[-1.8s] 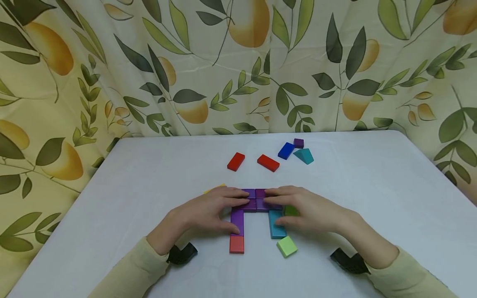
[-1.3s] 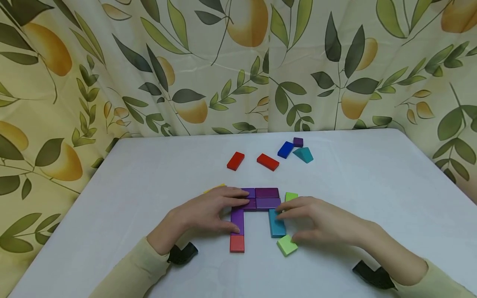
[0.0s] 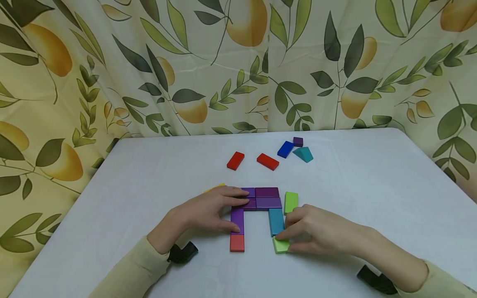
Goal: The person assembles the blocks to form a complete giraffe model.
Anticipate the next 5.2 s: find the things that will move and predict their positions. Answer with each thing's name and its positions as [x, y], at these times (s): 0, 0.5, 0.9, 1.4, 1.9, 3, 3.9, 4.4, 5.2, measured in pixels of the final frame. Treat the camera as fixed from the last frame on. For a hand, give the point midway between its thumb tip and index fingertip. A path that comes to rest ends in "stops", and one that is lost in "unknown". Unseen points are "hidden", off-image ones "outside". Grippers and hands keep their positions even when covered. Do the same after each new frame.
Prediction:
light green rectangular block: [291, 203] [291, 203] [291, 203] [291, 203] [291, 201] [288, 191] stops
right hand: [291, 245] [288, 245] [289, 229] [291, 203] [294, 202] [291, 193] [291, 192] [291, 192] [290, 180]

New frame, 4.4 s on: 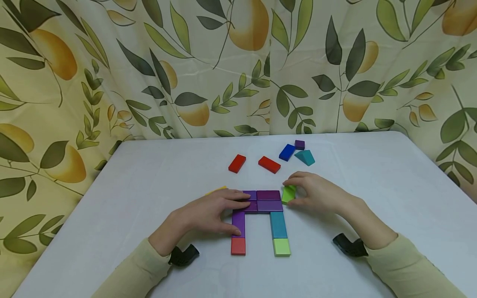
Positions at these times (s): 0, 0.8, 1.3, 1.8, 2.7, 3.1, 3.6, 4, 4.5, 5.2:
red rectangular block: [269, 165] [269, 165] [269, 165] [269, 164] [275, 169] [284, 170] [291, 173] stops
right hand: [293, 195] [291, 183] [279, 167] [273, 163] [284, 169] [291, 170] [297, 171] stops

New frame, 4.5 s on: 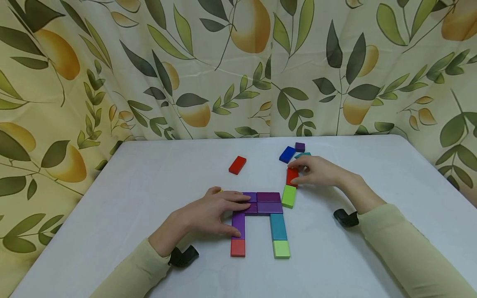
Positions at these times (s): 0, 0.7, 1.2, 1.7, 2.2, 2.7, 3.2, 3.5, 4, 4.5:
right hand: [297, 174] [295, 175] [294, 175] [294, 175] [295, 174] [294, 170] [294, 153] [293, 151] [292, 153] [295, 159]

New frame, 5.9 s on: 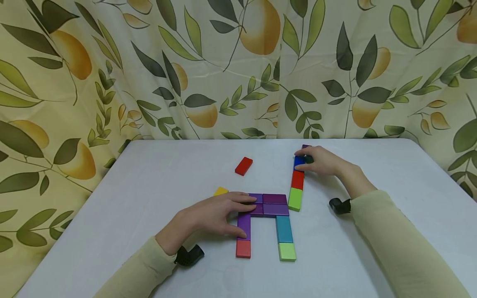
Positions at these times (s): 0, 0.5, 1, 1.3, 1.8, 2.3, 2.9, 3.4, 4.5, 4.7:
red rectangular block: [244, 166] [244, 166] [244, 166] [244, 166] [244, 167] [249, 166] [278, 145] [296, 146] [301, 149] [301, 149]
right hand: [303, 162] [292, 154] [263, 158] [253, 163] [249, 173] [254, 169] [283, 147] [302, 147] [309, 146] [309, 147]

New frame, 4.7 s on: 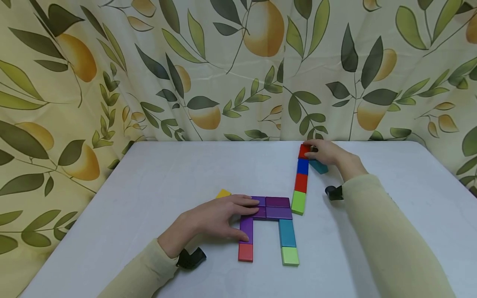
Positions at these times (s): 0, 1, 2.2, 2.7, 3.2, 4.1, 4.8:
small dark purple square block: hidden hidden [316, 152] [311, 144] [306, 142] stops
right hand: [312, 149] [312, 152] [325, 152] [321, 144] [316, 142] stops

